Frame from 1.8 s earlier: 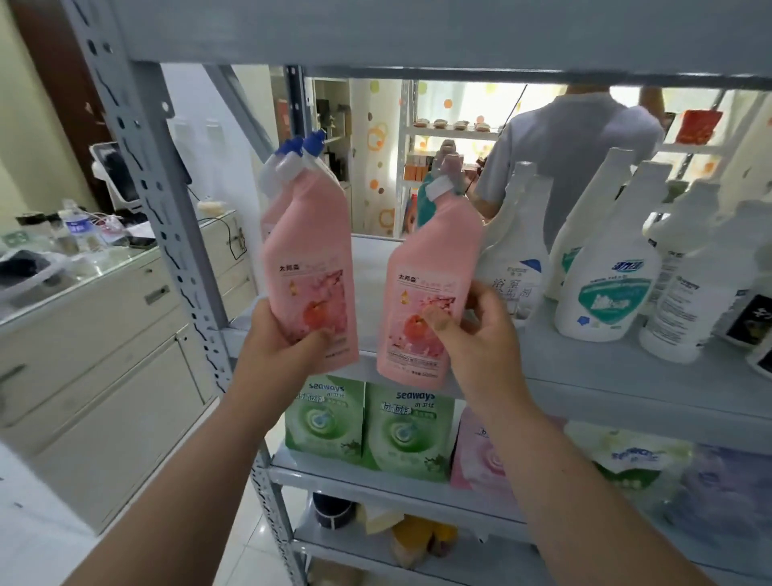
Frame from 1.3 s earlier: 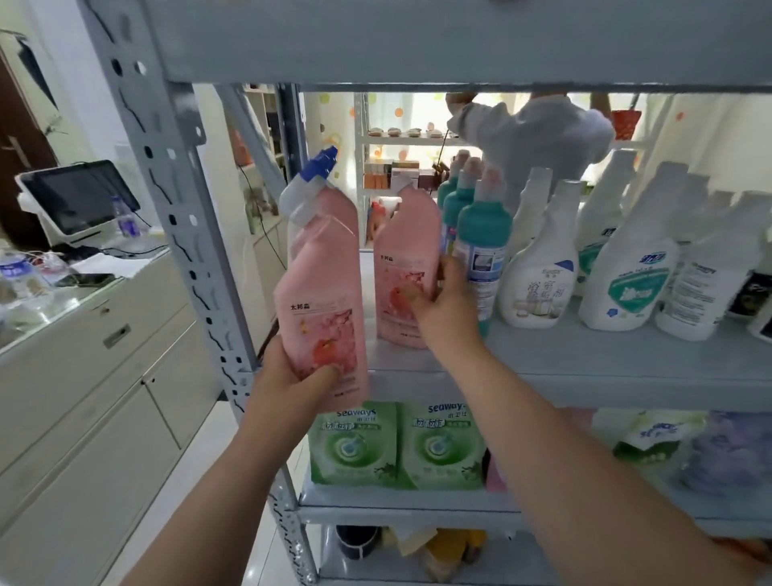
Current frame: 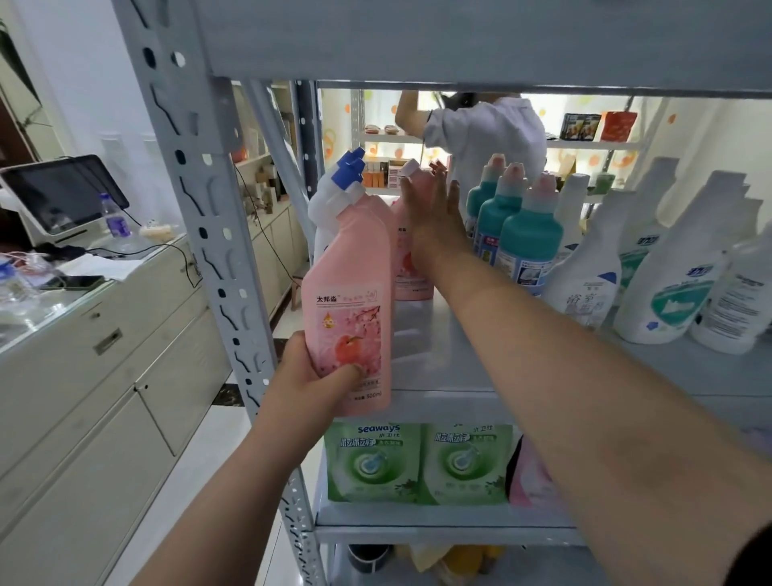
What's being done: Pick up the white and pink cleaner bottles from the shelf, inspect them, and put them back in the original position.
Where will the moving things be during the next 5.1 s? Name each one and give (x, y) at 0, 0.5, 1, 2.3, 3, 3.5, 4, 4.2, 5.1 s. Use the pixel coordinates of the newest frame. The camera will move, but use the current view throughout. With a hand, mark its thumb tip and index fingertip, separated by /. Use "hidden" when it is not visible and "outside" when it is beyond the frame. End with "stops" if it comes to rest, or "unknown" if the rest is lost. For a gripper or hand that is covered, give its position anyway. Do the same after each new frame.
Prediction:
pink angled-neck cleaner bottle: (350, 308) (430, 381) (633, 582) outside outside outside outside outside (543, 350)
left hand: (358, 374)/(339, 344) (417, 427)/(397, 397) (543, 565)/(588, 570) outside outside outside outside outside (490, 414)/(465, 388)
right hand: (408, 230)/(402, 171) (445, 394)/(436, 360) (607, 523)/(531, 525) outside outside outside outside outside/(615, 550) (513, 370)/(529, 318)

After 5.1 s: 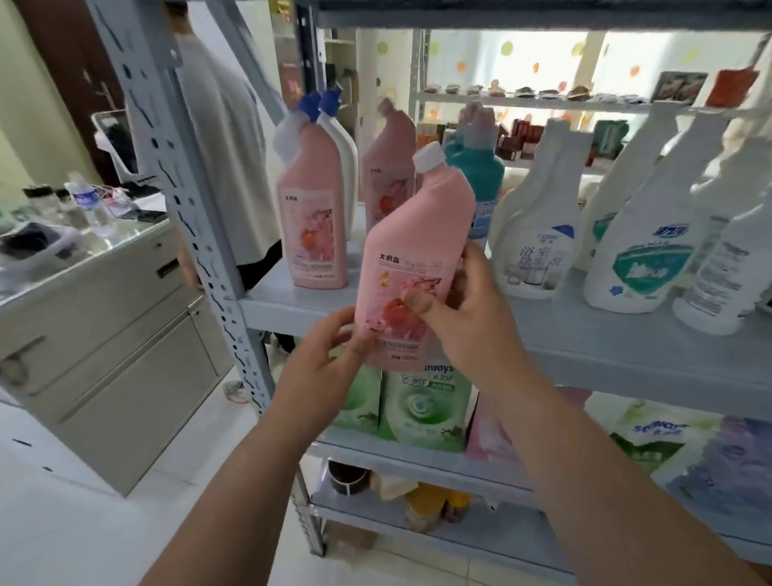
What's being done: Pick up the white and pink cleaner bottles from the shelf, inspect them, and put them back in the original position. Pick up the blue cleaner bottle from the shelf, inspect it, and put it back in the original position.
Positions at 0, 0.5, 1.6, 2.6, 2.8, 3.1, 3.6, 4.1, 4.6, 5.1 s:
pink angled-neck cleaner bottle: (413, 266) (371, 206) (381, 182) (403, 158) stops
pink angled-neck cleaner bottle: (312, 209) (318, 210) (325, 213) (383, 205) (382, 211) stops
teal cleaner bottle with pink cap: (480, 181) (480, 181) (480, 181) (464, 212) (465, 212) (467, 222) (549, 384) (599, 522) outside outside
left hand: (373, 323)/(371, 306) (315, 266)/(293, 228) (318, 260)/(303, 237) (369, 266)/(352, 240) (401, 302)/(400, 298) (398, 302)/(399, 302) (515, 369)/(532, 357) (545, 490)/(540, 467) (452, 583)/(459, 531) outside
right hand: (401, 288)/(432, 246) (377, 233)/(403, 185) (399, 215)/(421, 169) (437, 267)/(481, 233) (437, 266)/(479, 241) (438, 282)/(483, 233) (561, 456)/(516, 377) (586, 525)/(544, 488) outside/(493, 541) outside/(418, 585)

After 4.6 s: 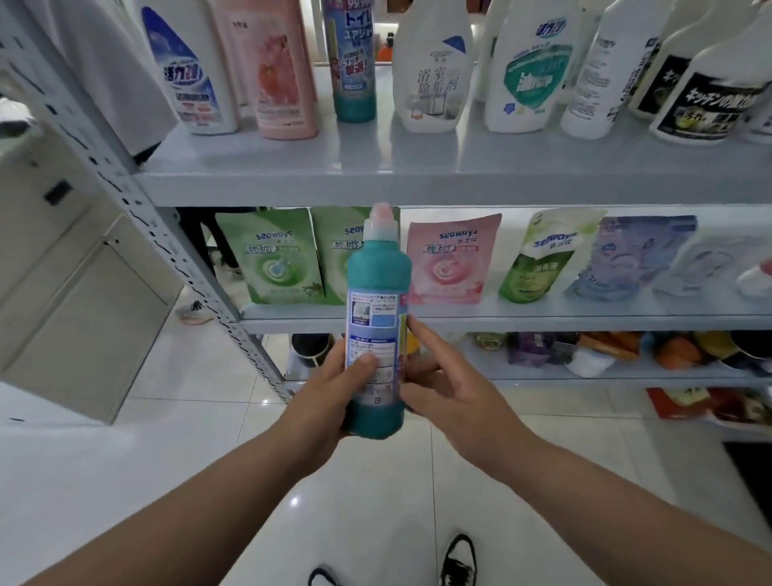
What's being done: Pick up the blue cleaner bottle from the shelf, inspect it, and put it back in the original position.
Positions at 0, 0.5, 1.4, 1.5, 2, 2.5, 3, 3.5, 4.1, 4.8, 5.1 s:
teal cleaner bottle with pink cap: (376, 332) (345, 397) (454, 345) (464, 340) (446, 342) (364, 367) (281, 325) (327, 126) (451, 36) (443, 47) (442, 50)
teal cleaner bottle with pink cap: (351, 48) (351, 48) (351, 48) (351, 48) (351, 48) (351, 48) (351, 48) (351, 48) (348, 15) (352, 59) (334, 90)
left hand: (374, 349)/(383, 327) (318, 390)/(361, 406) (426, 340)/(483, 361) (445, 338)/(468, 352) (470, 403)/(440, 333) (382, 397)/(351, 333) (264, 339)/(299, 345) (322, 187)/(322, 170) (379, 80)/(324, 24) (369, 121)/(322, 56) (347, 155)/(309, 101)
right hand: (394, 386)/(400, 312) (338, 414)/(357, 370) (467, 315)/(455, 293) (466, 313)/(451, 296) (430, 332)/(428, 294) (359, 406)/(376, 319) (303, 279)/(313, 256) (317, 152)/(343, 116) (430, 73)/(464, 23) (419, 148)/(469, 86) (401, 208)/(408, 181)

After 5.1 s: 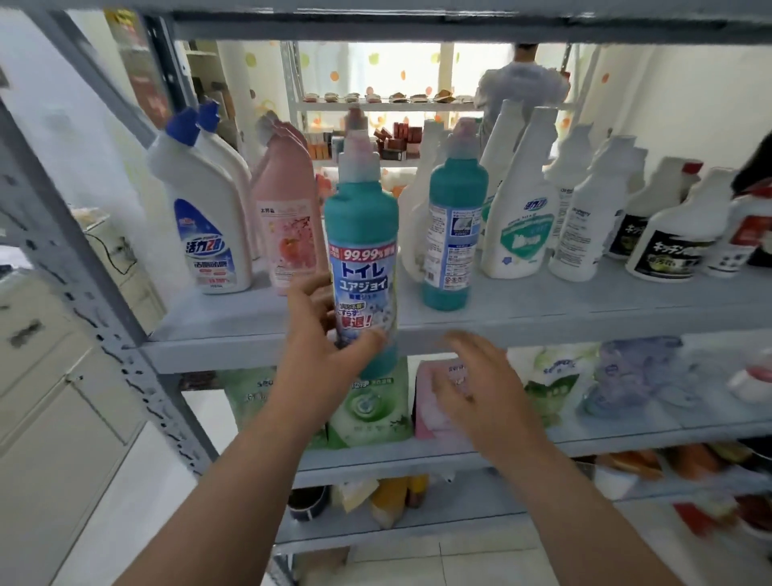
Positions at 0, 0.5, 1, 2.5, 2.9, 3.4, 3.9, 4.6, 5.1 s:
teal cleaner bottle with pink cap: (363, 268) (360, 514) (465, 517) (467, 585) (485, 536) (451, 487) (385, 424) (522, 242) (525, 235)
left hand: (383, 332)/(342, 283) (340, 562)/(365, 490) (426, 517)/(487, 543) (444, 550)/(432, 506) (430, 561)/(478, 554) (440, 585)/(428, 548) (361, 508)/(358, 467) (386, 230)/(349, 195) (383, 223)/(342, 196)
right hand: (430, 369)/(431, 338) (376, 499)/(339, 466) (475, 479)/(429, 473) outside/(460, 520) (497, 569)/(469, 453) (478, 424)/(418, 455) (360, 426)/(376, 383) (508, 265)/(505, 228) (519, 255)/(503, 222)

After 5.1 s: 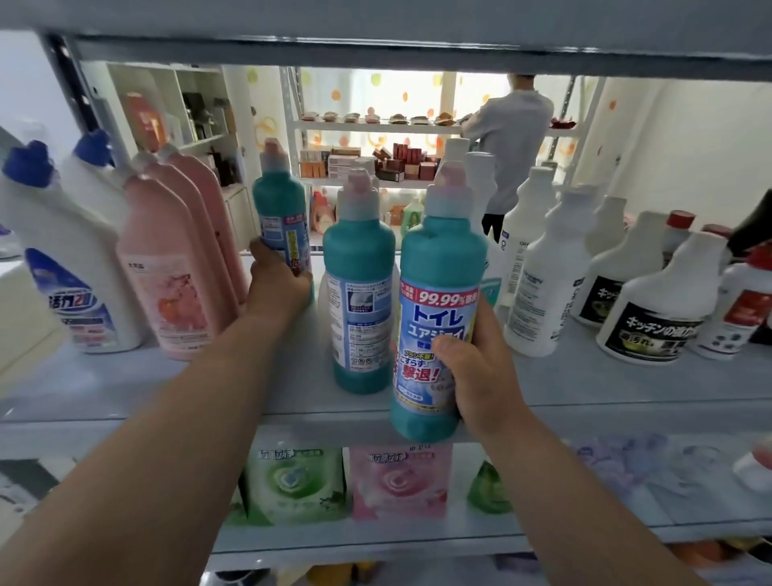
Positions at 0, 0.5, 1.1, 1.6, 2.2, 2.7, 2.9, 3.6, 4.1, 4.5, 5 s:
teal cleaner bottle with pink cap: (438, 317) (376, 363) (231, 320) (263, 266) (271, 223) (271, 230) stops
teal cleaner bottle with pink cap: (283, 224) (272, 280) (133, 313) (147, 301) (148, 301) (42, 353) outside outside outside outside outside
left hand: (312, 271)/(266, 238) (293, 340)/(255, 290) (156, 385)/(117, 320) (168, 375)/(131, 315) (164, 377)/(150, 323) (55, 450)/(82, 384) outside/(24, 512) outside outside outside outside
right hand: (427, 343)/(420, 293) (363, 388)/(367, 326) (200, 334)/(265, 285) (236, 303)/(286, 250) (255, 254)/(300, 223) (96, 376)/(52, 361) outside/(69, 488) outside outside outside outside

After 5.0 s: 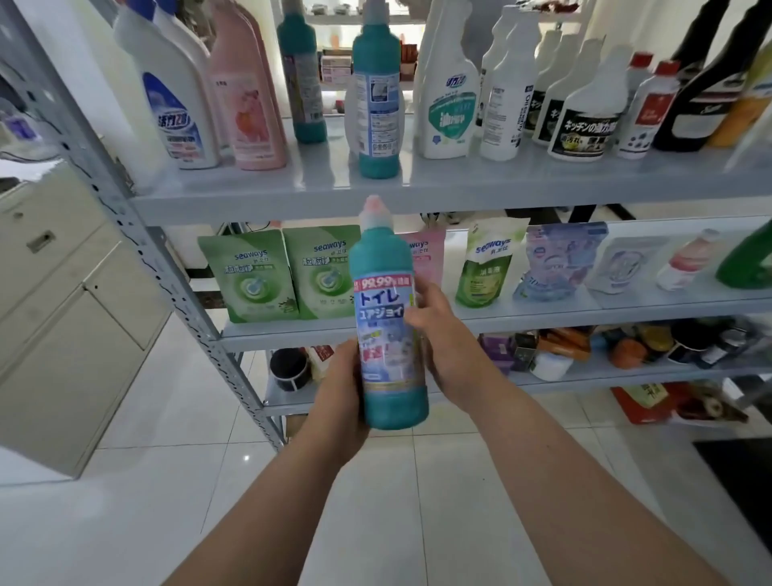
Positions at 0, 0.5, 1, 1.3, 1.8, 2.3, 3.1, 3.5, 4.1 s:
teal cleaner bottle with pink cap: (378, 99) (378, 99) (378, 99) (378, 99) (378, 99) (376, 93) (304, 92) (304, 82) (294, 57)
teal cleaner bottle with pink cap: (387, 324) (353, 304) (287, 311) (252, 264) (391, 149) (431, 100) (374, 99) (350, 102) (303, 97)
left hand: (371, 337)/(403, 340) (329, 310)/(361, 315) (274, 304)/(321, 312) (240, 287)/(271, 272) (349, 179)/(351, 149) (396, 157)/(359, 109) (316, 159)/(315, 139) (318, 166)/(315, 139) (273, 193)/(272, 185)
right hand: (390, 319)/(381, 283) (349, 292)/(343, 259) (300, 299)/(293, 266) (248, 293)/(269, 250) (378, 191)/(390, 154) (418, 138)/(432, 105) (363, 144)/(379, 98) (337, 145)/(358, 102) (294, 147)/(319, 104)

